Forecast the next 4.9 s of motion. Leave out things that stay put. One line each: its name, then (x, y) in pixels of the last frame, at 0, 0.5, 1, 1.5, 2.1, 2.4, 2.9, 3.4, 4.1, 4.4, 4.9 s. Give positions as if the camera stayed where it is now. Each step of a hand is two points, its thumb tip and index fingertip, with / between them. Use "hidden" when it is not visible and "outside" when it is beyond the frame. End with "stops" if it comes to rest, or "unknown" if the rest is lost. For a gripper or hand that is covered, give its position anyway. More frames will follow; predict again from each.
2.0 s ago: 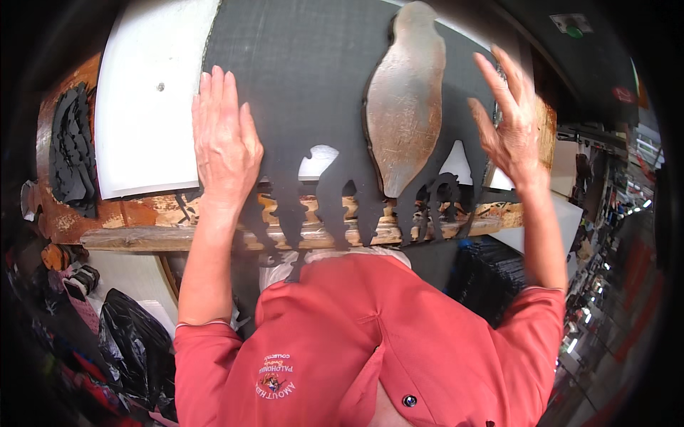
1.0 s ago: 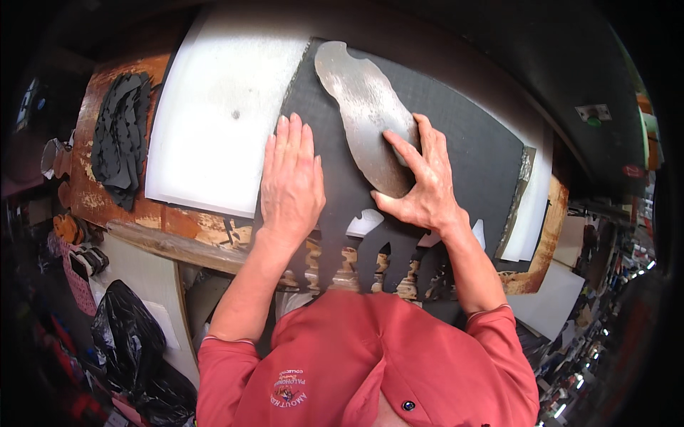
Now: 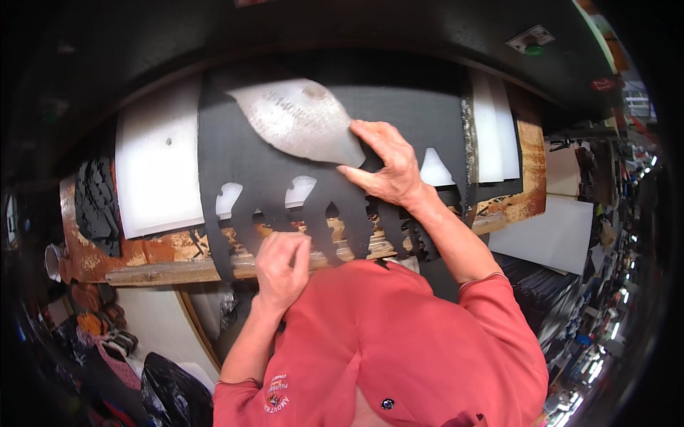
sole-shaped metal cutting die: (299, 120) (311, 140) hidden hidden (309, 139) (280, 112) (299, 95) (306, 90) (367, 77) (409, 69) (391, 79)
dark grey sheet with cutouts: (326, 171) (349, 160) (332, 173) (308, 167) (304, 150) (330, 164) stops
worn wooden sliding press table: (315, 246) (334, 236) (337, 224) (317, 223) (301, 232) (304, 259) stops
left hand: (304, 240)/(303, 239) (303, 223)/(297, 233) (307, 212)/(295, 227) (313, 224)/(306, 225) (321, 238)/(310, 244) (267, 178)/(258, 164) (274, 162)/(258, 138) (302, 168)/(294, 148) (317, 175)/(307, 137) (316, 177)/(304, 139) (324, 154)/(327, 127)
right hand: (345, 167)/(354, 126) (486, 118)/(489, 116) (475, 173)/(475, 184) (439, 183)/(444, 190) (418, 162)/(424, 146) (304, 159)/(300, 96) (329, 140)/(316, 81) (337, 127)/(318, 77) (397, 133)/(383, 71) (433, 126)/(425, 61) (423, 151)/(416, 83)

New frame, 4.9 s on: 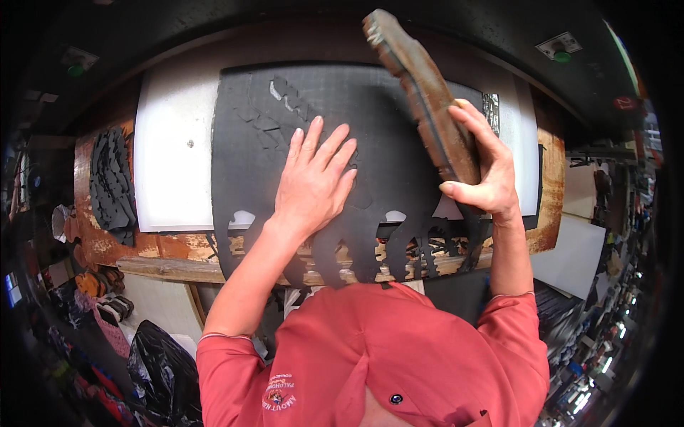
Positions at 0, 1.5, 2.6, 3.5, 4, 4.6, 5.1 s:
sole-shaped metal cutting die: (425, 105) (432, 146) hidden (382, 112) (420, 89) (590, 120) (613, 161)
dark grey sheet with cutouts: (358, 165) (346, 182) (349, 199) (349, 177) stops
bunch of notched dark grey cut pieces: (289, 128) (314, 173) hidden (299, 158) stops
worn wooden sliding press table: (318, 267) (336, 265) (351, 276) (334, 279) stops
left hand: (345, 171)/(351, 144) (325, 248)/(324, 251) (330, 241)/(321, 249) (326, 154)/(318, 137) (326, 142)/(313, 113) (323, 141)/(314, 110) (323, 137)/(311, 109)
right hand: (447, 188)/(451, 112) (501, 147)/(513, 137) (470, 208)/(472, 217) (416, 168)/(411, 107) (453, 162)/(447, 90) (577, 169)/(601, 117) (600, 178)/(619, 153)

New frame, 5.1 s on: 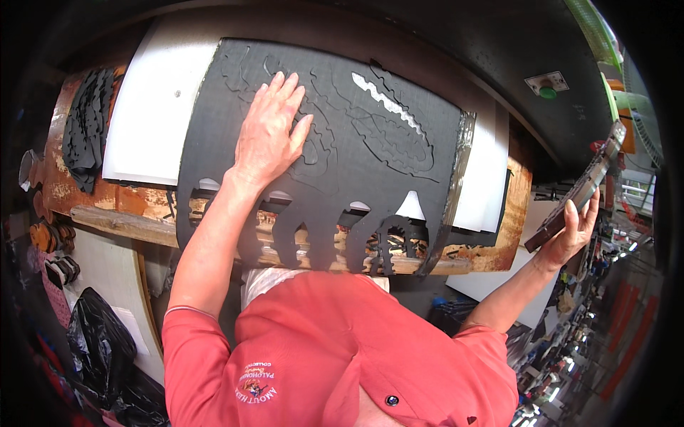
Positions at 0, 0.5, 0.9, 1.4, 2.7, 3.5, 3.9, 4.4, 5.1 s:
sole-shaped metal cutting die: (582, 190) (470, 173) stops
bunch of notched dark grey cut pieces: (299, 123) (299, 123) (280, 139) (283, 147) (334, 101) (289, 130) (286, 116) (291, 96) (271, 87)
left hand: (305, 115)/(300, 86) (236, 210)/(248, 197) (259, 212)/(281, 197) (270, 201)/(296, 199) (270, 174)/(276, 173) (230, 166)/(250, 172) (209, 167)/(220, 162) (275, 168)/(272, 149) (250, 110)/(240, 92)
right hand: (567, 203)/(590, 184) (461, 182)/(483, 163) (309, 180)/(311, 159) (308, 179)/(308, 159) (370, 114)/(354, 118) (300, 167)/(299, 132) (313, 146)/(309, 134) (320, 109)/(316, 99) (289, 100)/(294, 99)

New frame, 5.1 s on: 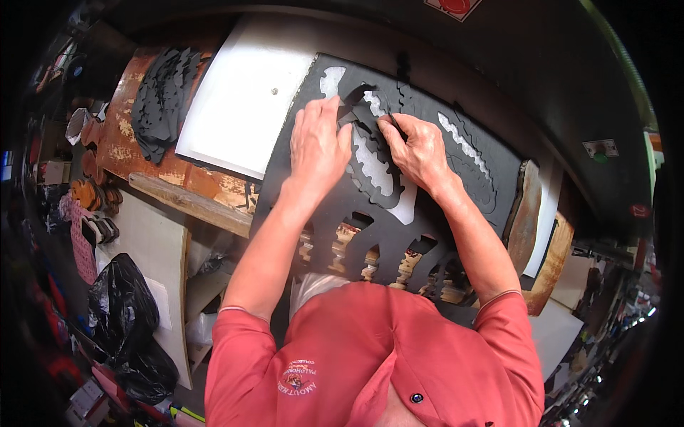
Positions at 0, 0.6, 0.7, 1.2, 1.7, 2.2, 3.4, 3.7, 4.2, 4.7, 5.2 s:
bunch of notched dark grey cut pieces: (363, 107) (350, 97) (345, 92) (364, 93) (534, 138) (452, 172) (459, 174) (453, 176) (450, 171) (445, 171) (444, 176)
left hand: (346, 125)/(339, 106) (315, 87)/(326, 86) (315, 77)/(326, 80) (332, 55)/(324, 46) (423, 205)/(415, 190) (420, 200)/(399, 178) (449, 194)/(448, 174) (436, 188)/(441, 167) (435, 198)/(438, 170) (437, 198)/(445, 178) (424, 187)/(423, 171)
right hand: (383, 124)/(387, 123) (368, 140)/(369, 112) (353, 151)/(357, 109) (392, 117)/(388, 102) (530, 172)/(535, 159) (457, 206)/(471, 185) (471, 188)/(462, 189) (465, 196)/(458, 191) (452, 199)/(449, 192) (445, 196)/(440, 193) (436, 218)/(441, 199)

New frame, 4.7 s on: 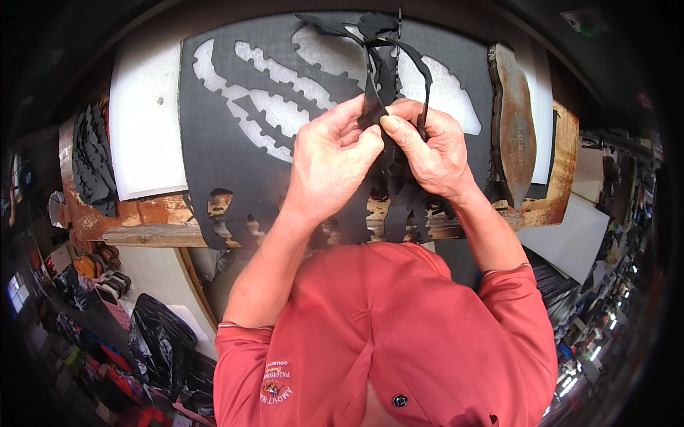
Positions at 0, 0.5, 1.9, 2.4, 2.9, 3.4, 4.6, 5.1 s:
bunch of notched dark grey cut pieces: (376, 91) (379, 97) (393, 90) (390, 90) (377, 86) (375, 70) (410, 42) (263, 201)
left hand: (376, 129)/(381, 99) (357, 120)/(354, 100) (368, 169)/(378, 121) (347, 148)/(357, 119) (363, 157)/(369, 128) (361, 161)/(369, 142) (335, 198)/(348, 148) (281, 227)/(289, 209)
right hand: (387, 123)/(380, 121) (383, 156)/(383, 128) (391, 150)/(391, 117) (410, 131)/(402, 115) (373, 156)/(392, 127) (395, 144)/(387, 115) (455, 124)/(445, 90) (295, 267)/(291, 241)

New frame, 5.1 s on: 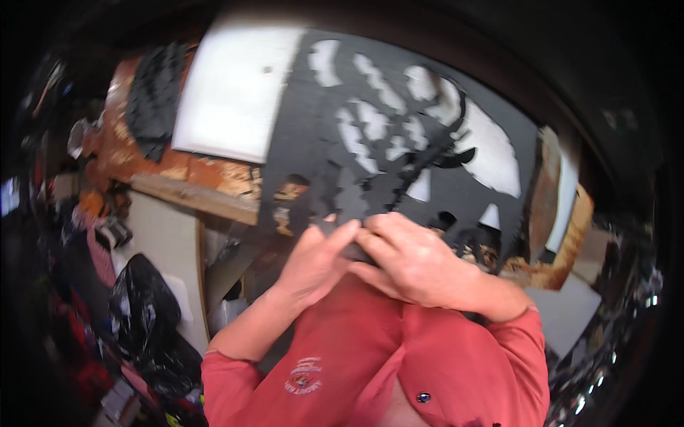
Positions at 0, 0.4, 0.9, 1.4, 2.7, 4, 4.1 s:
sole-shaped metal cutting die: (544, 192) (544, 192) (544, 192) (544, 192) (559, 185) (559, 212) (559, 212)
dark grey sheet with cutouts: (390, 160) (390, 160) (390, 160) (390, 160) (402, 161) (380, 236) (382, 240)
bunch of notched dark grey cut pieces: (347, 197) (302, 157) (144, 80) (159, 83) hidden hidden hidden
left hand: (352, 226)/(362, 213) (308, 178)/(330, 152) (146, 99)/(151, 92) (134, 115)/(139, 113) (310, 134)/(296, 104) (333, 139)/(340, 128) (338, 147)/(345, 137)
right hand: (358, 265)/(364, 240) (442, 167)/(439, 162) (440, 155)/(438, 153) (438, 153)/(438, 152) (531, 216)/(558, 190) (408, 309)/(408, 304) (406, 313)/(405, 308)

